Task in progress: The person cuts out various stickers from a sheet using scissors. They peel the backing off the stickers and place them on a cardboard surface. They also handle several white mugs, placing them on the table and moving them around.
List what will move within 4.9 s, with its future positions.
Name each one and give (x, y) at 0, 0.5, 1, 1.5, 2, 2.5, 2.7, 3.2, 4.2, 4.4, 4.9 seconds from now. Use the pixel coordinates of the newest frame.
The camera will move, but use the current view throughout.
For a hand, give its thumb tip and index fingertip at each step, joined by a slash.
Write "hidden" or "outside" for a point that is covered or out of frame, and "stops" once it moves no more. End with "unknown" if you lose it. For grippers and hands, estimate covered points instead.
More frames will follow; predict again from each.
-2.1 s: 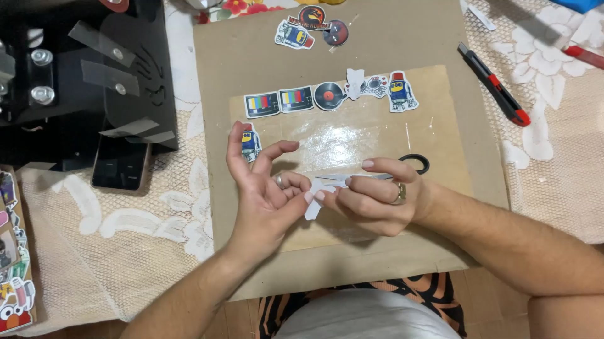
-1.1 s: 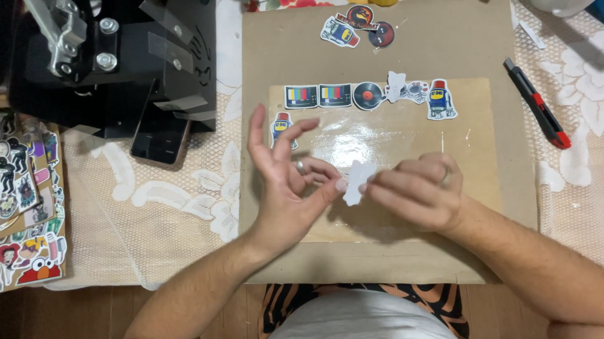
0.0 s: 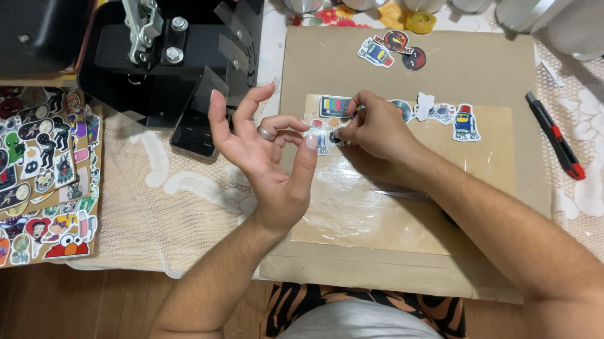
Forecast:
blue robot sticker with red hat: (376, 53) (376, 53) (376, 53) (376, 53) (376, 53) (371, 46) (387, 39) (375, 164) (380, 154) (376, 158) (374, 170)
left hand: (309, 138)/(222, 97) (323, 138)/(273, 86) (341, 146)/(325, 94) (346, 150)/(329, 96) (337, 145)/(293, 86) (342, 147)/(300, 92) (343, 148)/(302, 92) (367, 158)/(333, 103) (363, 167)/(328, 113) stops
right hand: (338, 135)/(350, 119) (344, 143)/(345, 140) (381, 124)/(385, 107) (381, 128)/(375, 136) (382, 75)/(396, 24) (374, 58)/(382, 22) (399, 39)/(396, 11) (394, 166)/(403, 121) (357, 201)/(381, 161) (352, 206)/(374, 163) (398, 182)/(397, 168)

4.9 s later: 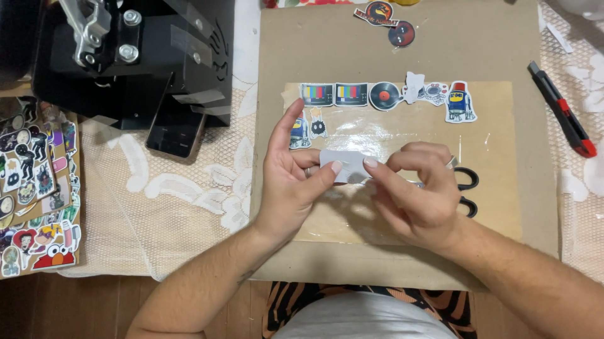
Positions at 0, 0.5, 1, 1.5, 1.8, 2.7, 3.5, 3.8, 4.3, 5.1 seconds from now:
blue robot sticker with red hat: (345, 167) (366, 169) (524, 98) (509, 100) (501, 99) stops
strip of clear tape: hidden hidden hidden hidden hidden hidden (385, 151) (386, 149) (382, 153) (372, 182)
left hand: (340, 165)/(302, 104) (343, 171)/(309, 106) (331, 149)/(330, 108) (322, 143)/(327, 110) (322, 143)/(325, 110) (331, 152)/(345, 123) (352, 176)/(376, 153) (355, 176)/(378, 150) (347, 154)/(344, 151) (372, 190)/(378, 196)
right hand: (376, 177)/(372, 163) (370, 186)/(371, 172) (534, 94)/(545, 30) (511, 87)/(508, 54) (505, 88)/(503, 56) (495, 106)/(501, 67) (394, 156)/(391, 144) (393, 155)/(391, 147) (420, 148)/(416, 153) (390, 176)/(393, 190)

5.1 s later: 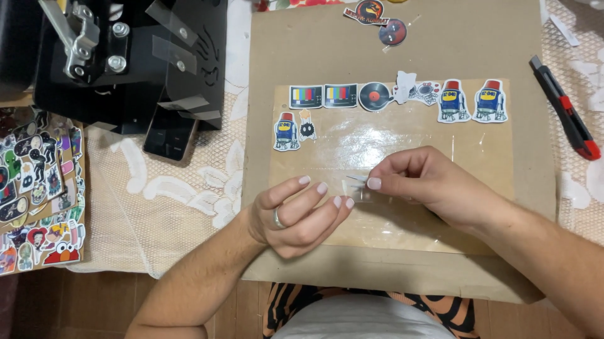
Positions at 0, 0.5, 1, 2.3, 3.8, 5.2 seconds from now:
left hand: (344, 197)/(349, 203) (345, 183)/(348, 202) (345, 184)/(342, 201) (341, 180)/(334, 129) (342, 179)/(347, 156) (332, 179)/(327, 134)
right hand: (369, 181)/(372, 195) (372, 179)/(367, 188) (369, 184)/(367, 191) (365, 181)/(365, 169) (362, 181)/(364, 178) (369, 179)/(371, 176)

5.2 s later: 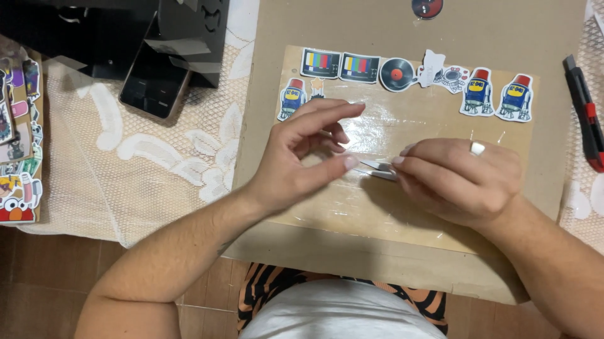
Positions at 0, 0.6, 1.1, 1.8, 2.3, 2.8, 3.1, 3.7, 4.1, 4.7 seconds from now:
black-handled scissors: (401, 174) (401, 174) (401, 174) (401, 174) (401, 174) (401, 174) (401, 174) (412, 178) (441, 146) (377, 178)
strip of clear tape: (374, 161) (376, 166) (377, 161) (373, 154) (375, 158) (375, 158) (375, 157) (357, 130) (348, 124) (351, 134)
left hand: (355, 160)/(358, 108) (372, 169)/(373, 157) (369, 163)/(371, 153) (364, 155)/(368, 151) (368, 159)/(372, 156) (371, 160)/(372, 135) (368, 160)/(367, 120) (349, 134)/(353, 128) (338, 131)/(342, 118) (340, 136)/(343, 133)
right hand: (398, 166)/(400, 162) (383, 173)/(381, 168) (384, 176)/(391, 136) (376, 177)/(390, 140) (380, 163)/(378, 157) (383, 157)/(381, 153) (383, 155)/(381, 151) (452, 210)/(415, 176) (454, 190)/(447, 161) (356, 226)/(380, 208)

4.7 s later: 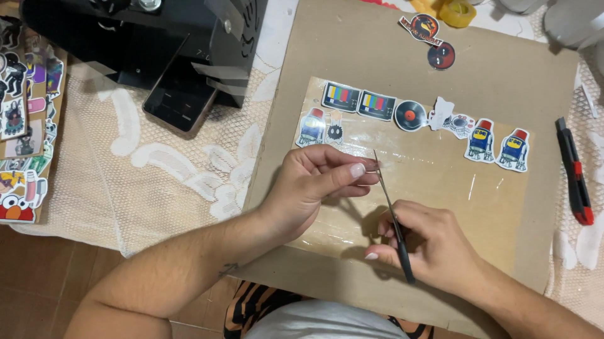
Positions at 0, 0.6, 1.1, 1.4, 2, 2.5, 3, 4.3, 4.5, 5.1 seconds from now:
black-handled scissors: (392, 213) (392, 204) (399, 199) (402, 237) (407, 211) stops
Mortal Kombat logo sticker: (422, 28) (422, 28) (422, 28) (422, 28) (422, 28) (416, 27) (414, 32) (379, 240) (375, 237) (376, 128)
strip of clear tape: (372, 169) (380, 179) (377, 169) (360, 174) hidden hidden hidden hidden hidden hidden
left hand: (362, 171)/(364, 168) (371, 183)/(375, 177) (365, 170)/(375, 167) (366, 183)/(380, 135) (310, 112)/(305, 88) (311, 119)/(303, 88) (322, 143)/(302, 94) (364, 238)/(355, 252) (359, 233)/(352, 244) (317, 155)/(293, 82)
right hand: (366, 257)/(389, 241) (366, 250)/(393, 234) (370, 239)/(393, 228) (400, 291)/(392, 267) (432, 235)/(405, 205) (425, 30)/(434, 21) (435, 27)/(430, 41) (404, 245)/(394, 242) (395, 242)/(385, 234) (390, 123)/(383, 105)

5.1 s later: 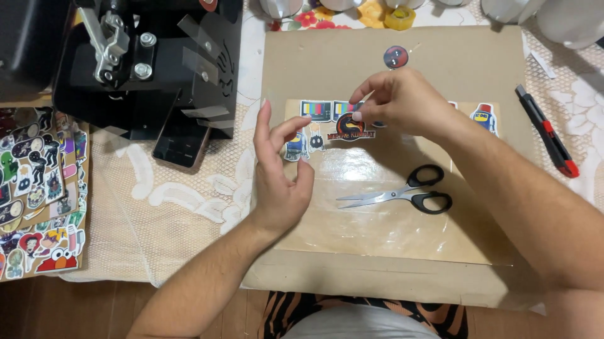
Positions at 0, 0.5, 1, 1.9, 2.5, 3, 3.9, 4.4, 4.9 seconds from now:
black-handled scissors: (394, 195) (394, 195) (394, 195) (394, 195) (411, 177) (360, 191) (366, 185) (388, 219) (376, 225)
strip of clear tape: hidden hidden hidden (332, 139) (330, 148) (334, 157) (334, 153) (330, 169) hidden
left hand: (299, 161)/(262, 104) (366, 192)/(339, 122) (374, 203)/(347, 123) (320, 146)/(325, 136) (323, 153)/(326, 141) (330, 167)/(335, 152) (325, 154)/(334, 143) (328, 169)/(330, 125) (312, 141)/(303, 101)
right hand: (360, 122)/(352, 108) (350, 126)/(348, 108) (352, 126)/(354, 101) (350, 140)/(341, 130) (434, 201)/(422, 163) (346, 230)/(362, 207) (347, 216)/(365, 200) (413, 260)/(378, 249) (390, 257)/(375, 229)

